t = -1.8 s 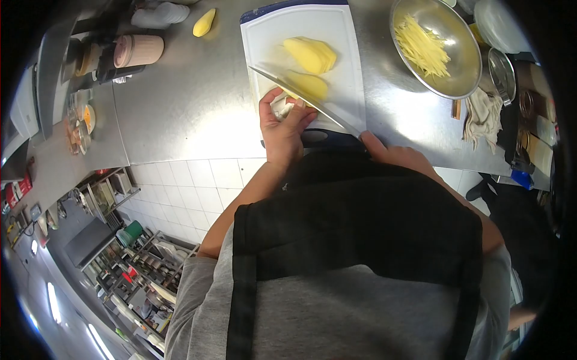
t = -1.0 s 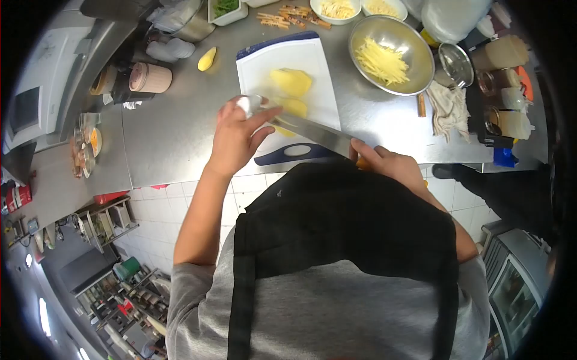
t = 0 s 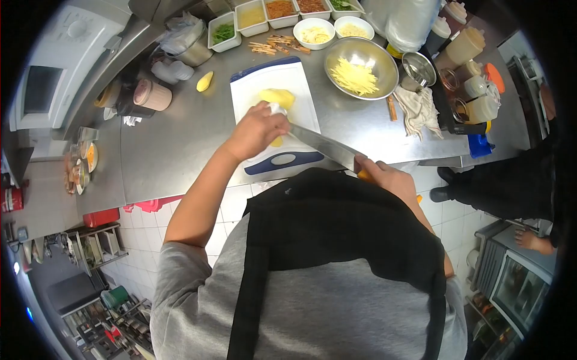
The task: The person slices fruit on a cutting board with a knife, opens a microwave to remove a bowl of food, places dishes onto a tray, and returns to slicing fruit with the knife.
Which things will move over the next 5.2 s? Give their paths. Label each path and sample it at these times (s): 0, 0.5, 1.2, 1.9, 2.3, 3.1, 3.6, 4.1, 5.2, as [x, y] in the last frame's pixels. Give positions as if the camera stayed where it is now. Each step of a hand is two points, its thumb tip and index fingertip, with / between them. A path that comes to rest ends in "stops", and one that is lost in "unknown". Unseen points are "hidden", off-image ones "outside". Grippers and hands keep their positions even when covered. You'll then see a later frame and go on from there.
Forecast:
large knife with orange handle: [334, 149] [357, 143] [350, 142] [363, 146] [362, 149] [357, 147] [308, 138] [305, 138] [311, 148]
peeled yellow fruit chunk: [276, 142] [276, 142] [276, 142] [276, 142] [276, 142] [276, 142] [270, 130] [270, 128] [274, 125]
thin yellow fruit slice: [281, 120] [282, 121] [280, 122] [274, 104] hidden hidden hidden hidden hidden
left hand: [281, 132]/[280, 129] [272, 116]/[272, 112] [270, 123]/[285, 113] [265, 108]/[268, 104] [269, 114]/[270, 107] [254, 121]/[256, 110] [264, 148]/[261, 139] [270, 132]/[268, 133] [268, 132]/[265, 132]
right hand: [367, 184]/[364, 157] [393, 177]/[388, 152] [388, 174]/[380, 147] [392, 183]/[392, 155] [392, 187]/[393, 162] [390, 185]/[387, 163] [347, 165]/[340, 151] [345, 167]/[336, 152] [359, 195]/[349, 170]

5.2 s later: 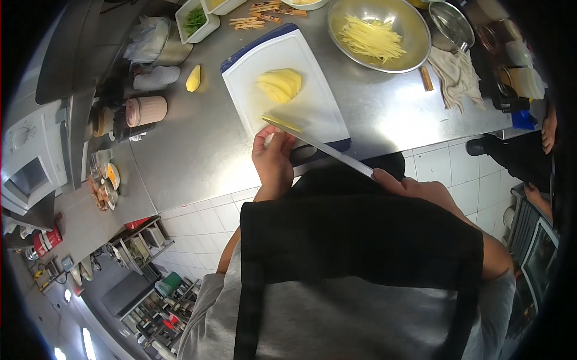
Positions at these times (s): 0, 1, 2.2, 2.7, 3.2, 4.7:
large knife with orange handle: [332, 152] [315, 140] [304, 140] hidden hidden [364, 150]
peeled yellow fruit chunk: [281, 127] [279, 124] [279, 125] [279, 126] [277, 128] [227, 74]
left hand: [277, 129]/[275, 127] [278, 128]/[273, 126] [276, 128]/[272, 126] [277, 129]/[272, 125] [272, 132]/[261, 126] [268, 118]/[270, 101]
right hand: [393, 209]/[381, 176] [375, 188]/[361, 162] [361, 187]/[352, 161] unknown

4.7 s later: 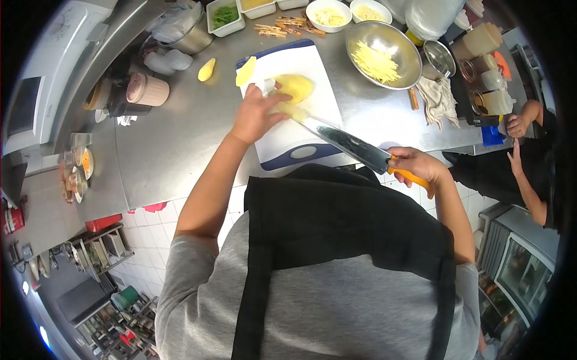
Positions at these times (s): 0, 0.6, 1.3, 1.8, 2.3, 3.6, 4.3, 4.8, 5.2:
large knife with orange handle: [362, 151] [378, 152] [379, 135] [325, 87] [300, 75] [325, 87] [338, 93] [345, 96] [341, 103]
thin yellow fruit slice: [291, 111] [288, 100] [252, 114] [257, 152] [235, 173] [279, 80] hidden hidden hidden
thin yellow fruit slice: hidden [302, 108] [302, 108] [304, 110] [282, 97] hidden hidden hidden hidden
left hand: [281, 113]/[288, 97] [276, 101]/[281, 91] [245, 120]/[245, 113] [251, 159]/[247, 153] [231, 179]/[225, 176] [280, 86]/[282, 79] [307, 96]/[315, 79] [301, 99]/[308, 81] [280, 110]/[280, 95]
right hand: [391, 163]/[385, 165] [411, 180]/[409, 183] [405, 167]/[400, 153] [327, 121]/[324, 108] [299, 103]/[296, 99] [331, 117]/[328, 109] [360, 133]/[368, 111] [364, 138]/[369, 114] [374, 147]/[364, 123]

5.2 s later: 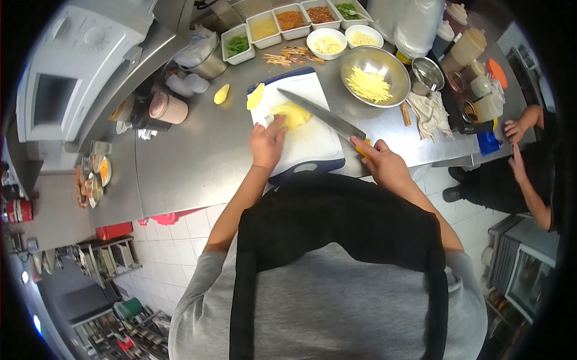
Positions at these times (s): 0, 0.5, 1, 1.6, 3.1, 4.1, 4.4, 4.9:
large knife with orange handle: [335, 122] [339, 127] [338, 127] [338, 131] [351, 124] [340, 130] [337, 133] [334, 134]
left hand: [284, 130]/[283, 117] [285, 130]/[284, 121] [284, 130]/[283, 122] [285, 131]/[283, 126] [295, 133]/[292, 118] [285, 134]/[285, 129] [283, 133]/[282, 129] [280, 133]/[277, 131]
right hand: [366, 161]/[356, 139] [373, 160]/[360, 141] [373, 162]/[360, 142] [373, 164]/[360, 145] [382, 160]/[373, 138] [376, 167]/[363, 145] [375, 168]/[361, 147] [375, 170]/[359, 149]

